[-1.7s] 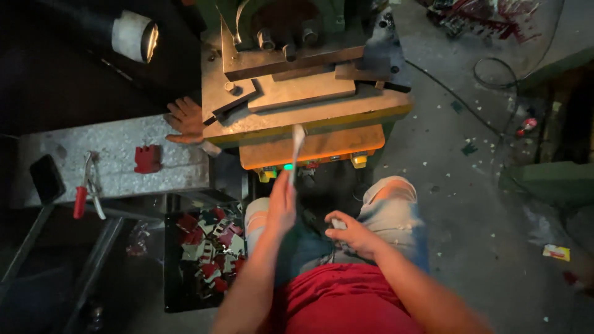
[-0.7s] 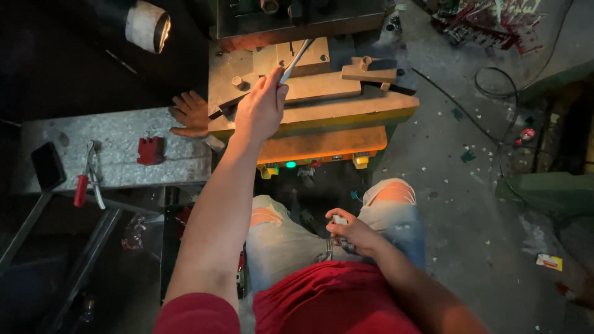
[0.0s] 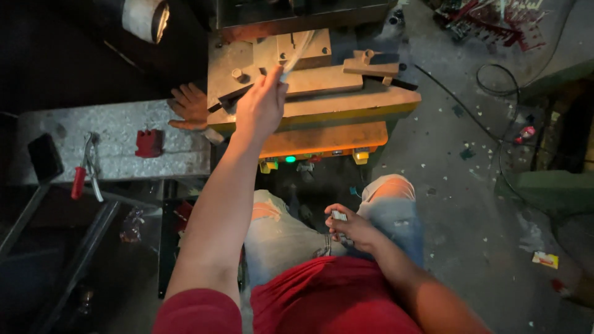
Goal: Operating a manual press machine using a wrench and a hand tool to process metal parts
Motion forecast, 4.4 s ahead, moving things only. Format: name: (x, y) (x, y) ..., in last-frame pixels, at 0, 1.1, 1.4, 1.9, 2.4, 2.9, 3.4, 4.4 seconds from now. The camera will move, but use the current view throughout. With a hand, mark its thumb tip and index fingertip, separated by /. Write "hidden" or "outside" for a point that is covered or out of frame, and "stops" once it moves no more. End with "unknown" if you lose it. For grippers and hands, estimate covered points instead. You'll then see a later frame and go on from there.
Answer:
silver wrench with red grip: (295, 58) (291, 60) (274, 62) (185, 216) (282, 210) (301, 124) (291, 63) (311, 173)
stack of red notched metal plates: (341, 225) (341, 224) (340, 222) (343, 228) (344, 203) (351, 220) (336, 226) (332, 221)
red notched metal plate: hidden hidden hidden hidden (345, 202) (309, 83) (300, 46) (300, 38)
left hand: (284, 86)/(280, 68) (282, 90)/(274, 74) (271, 85)/(268, 91) (202, 241)/(193, 240) (268, 245)/(269, 233) (287, 157)/(290, 142) (287, 83)/(287, 85) (310, 199)/(304, 188)
right hand: (327, 221)/(327, 212) (327, 221)/(327, 212) (326, 221)/(326, 211) (337, 221)/(334, 206) (358, 195)/(342, 179) (345, 213)/(349, 204) (326, 234)/(321, 218) (327, 232)/(320, 219)

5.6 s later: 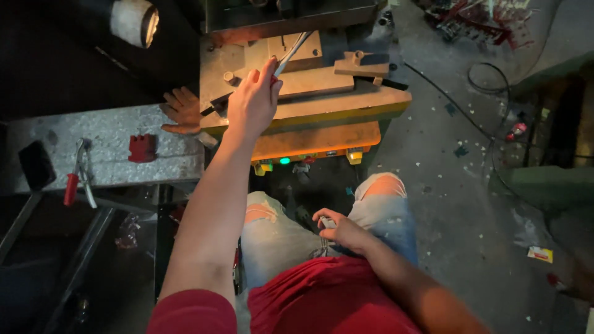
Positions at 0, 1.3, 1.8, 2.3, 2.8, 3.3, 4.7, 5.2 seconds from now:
silver wrench with red grip: (290, 55) (199, 239) (319, 217) (333, 215) (298, 174) (274, 67) (256, 144) (292, 162)
stack of red notched metal plates: (327, 225) (338, 208) (347, 192) (363, 193) (356, 206) (339, 226) (335, 224) (337, 220)
red notched metal plate: hidden (339, 209) (347, 188) (361, 188) (308, 134) (285, 49) (295, 41) (295, 41)
left hand: (277, 84)/(273, 59) (212, 261)/(211, 258) (299, 251)/(306, 234) (311, 244)/(325, 236) (288, 206)/(300, 194) (269, 90)/(269, 99) (279, 163)/(273, 153) (296, 188)/(291, 177)
right hand: (323, 235)/(316, 222) (342, 202)/(333, 187) (360, 189)/(346, 166) (376, 185)/(363, 167) (363, 196)/(356, 182) (342, 212)/(332, 208) (338, 212)/(329, 202) (339, 207)/(329, 201)

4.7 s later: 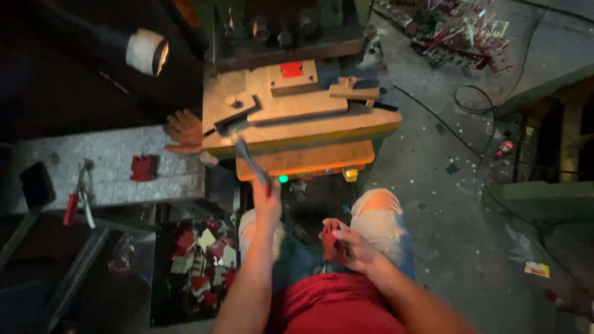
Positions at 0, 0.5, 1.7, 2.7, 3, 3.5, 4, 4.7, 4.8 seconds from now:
silver wrench with red grip: (253, 165) (289, 182) (286, 85) (186, 225) (217, 244) (277, 149) (281, 90) (289, 78) (284, 76)
stack of red notched metal plates: (331, 243) (333, 239) (331, 248) (332, 235) (326, 221) (341, 220) (333, 242) (329, 238) (330, 238)
red notched metal plate: (291, 70) (291, 70) hidden (182, 195) hidden hidden hidden hidden hidden
red notched metal plate: hidden hidden hidden (329, 234) (321, 218) (279, 114) (284, 73) (288, 65) (285, 64)
left hand: (276, 183)/(271, 173) (293, 208)/(288, 197) (273, 110)/(272, 90) (199, 253)/(196, 243) (221, 280)/(219, 269) (274, 182)/(280, 179) (279, 111)/(279, 112) (292, 97)/(294, 108) (288, 88)/(291, 99)
right hand: (335, 232)/(326, 221) (335, 227)/(326, 221) (332, 235)/(324, 229) (336, 227)/(328, 215) (330, 212)/(321, 197) (342, 210)/(338, 194) (325, 238)/(323, 223) (320, 234)/(317, 221) (322, 234)/(317, 221)

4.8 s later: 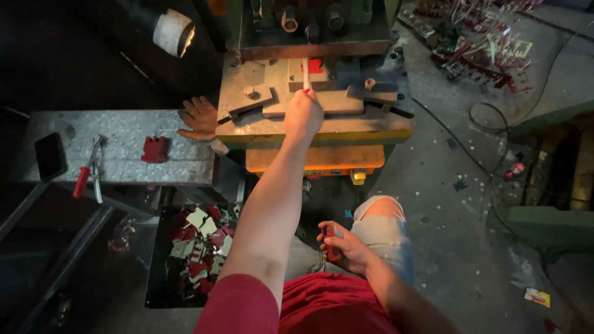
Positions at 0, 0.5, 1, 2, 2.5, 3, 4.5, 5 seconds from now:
silver wrench with red grip: (306, 77) (278, 166) (313, 178) (305, 86) (301, 86) (258, 94) (346, 224) (307, 93)
red notched metal plate: (313, 66) (313, 66) (313, 66) (302, 70) (296, 71) hidden hidden hidden
red notched metal plate: hidden hidden hidden hidden hidden hidden (367, 186) (318, 73)
left hand: (309, 89)/(310, 100) (290, 196)/(292, 190) (310, 204)/(309, 196) (292, 111)/(290, 101) (288, 111)/(286, 96) (252, 122)/(258, 117) (328, 261)/(324, 231) (302, 113)/(299, 116)
right hand: (325, 239)/(321, 224) (328, 242)/(322, 226) (335, 230)/(329, 219) (328, 241)/(325, 227) (325, 238)/(325, 225) (341, 226)/(332, 217) (344, 232)/(338, 219) (324, 238)/(325, 223)

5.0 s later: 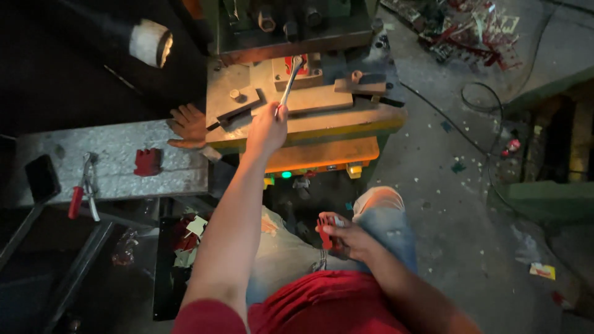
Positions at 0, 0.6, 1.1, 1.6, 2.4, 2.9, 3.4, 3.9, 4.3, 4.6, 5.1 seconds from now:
silver wrench with red grip: (288, 86) (285, 79) (289, 83) (282, 187) (344, 224) (285, 101) (286, 86) (265, 87) (290, 171) (326, 199) (291, 143)
stack of red notched metal plates: (327, 233) (326, 232) (327, 233) (330, 238) (373, 201) (326, 239) (329, 231) hidden hidden hidden (337, 238)
red notched metal plate: (296, 65) (290, 62) (295, 63) (415, 176) (374, 182) (286, 64) (290, 64) (291, 55) (291, 55) (291, 55) hidden
left hand: (285, 107)/(283, 110) (280, 97)/(282, 107) (285, 106)/(287, 105) (282, 195)/(301, 171) (323, 258)/(323, 237) (285, 132)/(289, 139) (278, 110)/(283, 118) (266, 112)/(273, 115) (295, 205)/(297, 195) (319, 232)/(323, 216) (288, 174)/(288, 158)
right hand: (322, 229)/(322, 214) (321, 228)/(320, 214) (327, 229)/(321, 217) (325, 233)/(322, 223) (384, 191)/(370, 173) (314, 230)/(316, 220) (317, 233)/(316, 222) outside/(319, 328) unknown

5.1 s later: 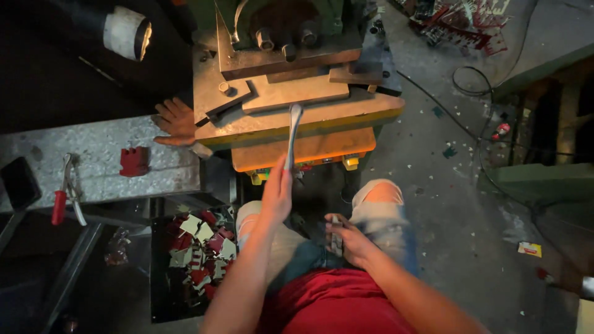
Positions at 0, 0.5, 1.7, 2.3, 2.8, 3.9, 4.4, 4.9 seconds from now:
silver wrench with red grip: (291, 139) (298, 84) (309, 234) (283, 85) (286, 82) (308, 183) (299, 180) (292, 84)
stack of red notched metal plates: (335, 236) (331, 239) (369, 206) (331, 241) (351, 226) (384, 193) (380, 208) (347, 231)
red notched metal plate: hidden hidden (367, 200) (291, 64) (298, 64) (304, 55) hidden hidden
left hand: (288, 172)/(288, 155) (286, 111)/(283, 100) (288, 274)/(295, 252) (281, 111)/(281, 111) (277, 104)/(279, 106) (298, 209)/(301, 201) (292, 209)/(295, 197) (277, 114)/(275, 99)
right hand: (325, 225)/(327, 217) (322, 236)/(323, 216) (375, 206)/(362, 179) (322, 246)/(317, 230) (338, 228)/(340, 212) (387, 182)/(387, 158) (387, 194)/(380, 178) (350, 220)/(343, 208)

